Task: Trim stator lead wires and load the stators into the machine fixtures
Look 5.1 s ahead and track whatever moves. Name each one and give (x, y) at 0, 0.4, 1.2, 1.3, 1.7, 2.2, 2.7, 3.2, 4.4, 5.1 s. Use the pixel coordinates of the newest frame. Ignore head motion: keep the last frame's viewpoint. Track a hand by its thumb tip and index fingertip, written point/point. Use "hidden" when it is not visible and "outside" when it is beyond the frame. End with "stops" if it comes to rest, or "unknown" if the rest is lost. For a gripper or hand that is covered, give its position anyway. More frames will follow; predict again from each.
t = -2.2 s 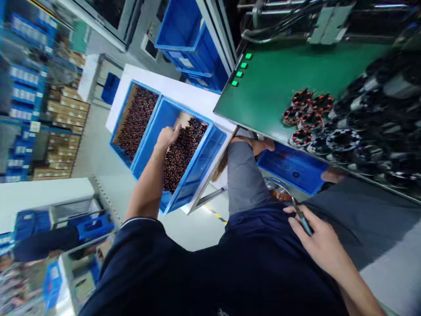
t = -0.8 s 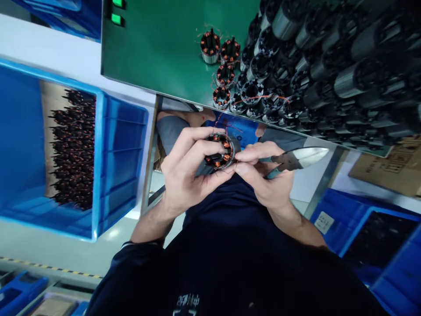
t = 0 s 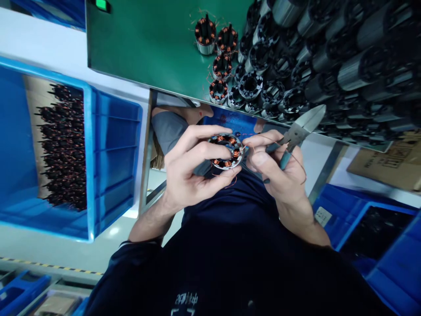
teal-handled wire cutters: (296, 134) (295, 137) (286, 135) (287, 137) (291, 143) (287, 154) (254, 177) (235, 170) (246, 167) (231, 172)
copper-wound stator: (226, 152) (232, 157) (210, 163) (212, 161) (226, 150) (223, 157) (204, 144) (213, 147) outside hidden
left hand: (240, 170)/(232, 158) (242, 175)/(235, 161) (227, 194)/(205, 171) (229, 191)/(208, 168) (235, 179)/(223, 153) (231, 183)/(226, 168) (211, 153)/(206, 149) (221, 161)/(214, 152) outside (35, 47)/(21, 48)
right hand: (251, 154)/(242, 143) (261, 151)/(249, 152) (248, 158)/(243, 160) (246, 159)/(243, 162) (250, 162)/(250, 168) (250, 172)/(249, 175) (239, 178)/(238, 177) (226, 178)/(230, 180) (236, 173)/(237, 174) (224, 176)/(224, 180)

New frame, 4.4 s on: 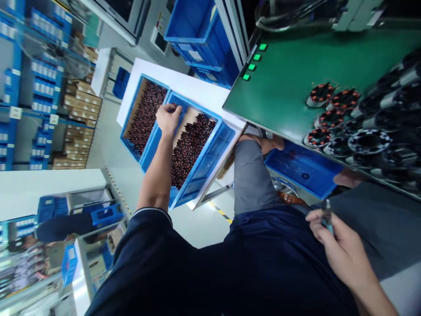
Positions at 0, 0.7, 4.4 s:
teal-handled wire cutters: (327, 219) (303, 216) (324, 218)
copper-wound stator: (320, 96) (320, 96) (306, 190)
left hand: (181, 107)/(179, 111) (215, 101)/(208, 100) (353, 224)/(320, 205)
right hand: (311, 220)/(309, 221) (294, 216)/(290, 220) (318, 228)/(318, 232)

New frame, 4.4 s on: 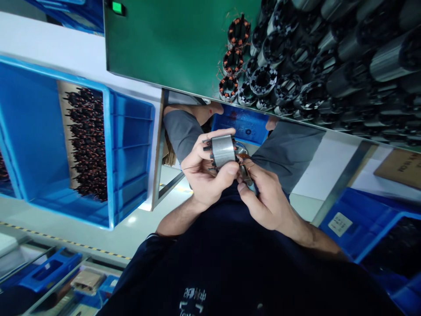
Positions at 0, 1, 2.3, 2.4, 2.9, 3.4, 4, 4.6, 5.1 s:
teal-handled wire cutters: (244, 171) hidden (301, 166) (325, 166) (296, 163) (306, 147) (246, 166) (278, 158) (251, 167)
copper-wound stator: (223, 152) (13, 98) hidden hidden hidden hidden hidden hidden hidden
copper-wound stator: (228, 89) (228, 89) (235, 135) (245, 150) (237, 154) (223, 147) (224, 140) (5, 114) (51, 110)
left hand: (264, 166)/(242, 160) (27, 93)/(28, 96) (248, 155)/(232, 144) (258, 171)/(243, 156) (256, 176)/(243, 155) (224, 153)/(225, 154) (231, 151)/(229, 145) (22, 118)/(43, 118) (64, 105)/(60, 106)

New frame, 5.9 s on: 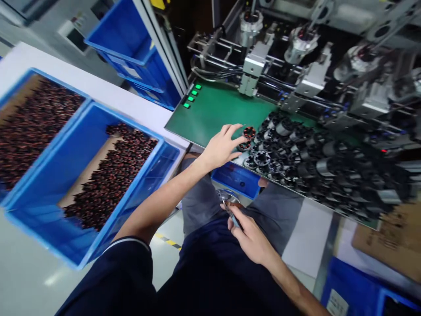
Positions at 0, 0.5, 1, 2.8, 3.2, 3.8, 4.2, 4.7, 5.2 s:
teal-handled wire cutters: (232, 215) (290, 217) (292, 212) (271, 209) (258, 210) (241, 212) (228, 210) (246, 221) (297, 217)
copper-wound stator: (243, 145) (247, 187) (246, 204) (161, 161) (87, 147) (106, 145) hidden hidden hidden
copper-wound stator: (249, 134) (249, 134) (249, 134) (249, 134) (249, 134) (249, 134) (249, 134) (249, 134) (255, 184)
left hand: (240, 153)/(245, 143) (254, 202)/(242, 193) (262, 224)/(253, 209) (158, 165)/(161, 163) (98, 145)/(99, 148) (114, 139)/(119, 145) (117, 135)/(118, 132) (243, 144)/(248, 133) (269, 201)/(256, 186)
right hand: (233, 227)/(221, 210) (265, 212)/(263, 207) (254, 212)/(256, 212) (260, 211)/(255, 208) unknown

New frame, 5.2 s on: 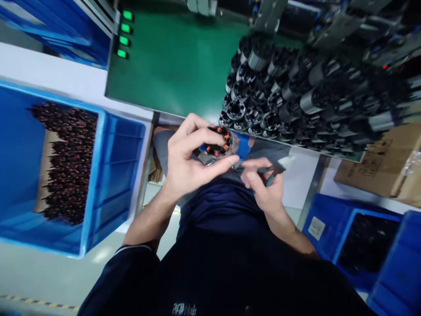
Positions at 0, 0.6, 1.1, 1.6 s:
teal-handled wire cutters: (275, 169) (277, 160) (279, 151) (249, 196)
copper-wound stator: (220, 142) (226, 163) (217, 159) (214, 146)
left hand: (239, 159)/(224, 144) (242, 178)/(233, 167) (210, 173)/(217, 166) (217, 157)/(222, 148)
right hand: (245, 173)/(239, 168) (239, 169)/(240, 170) (255, 180)/(262, 183) (235, 197)/(232, 191)

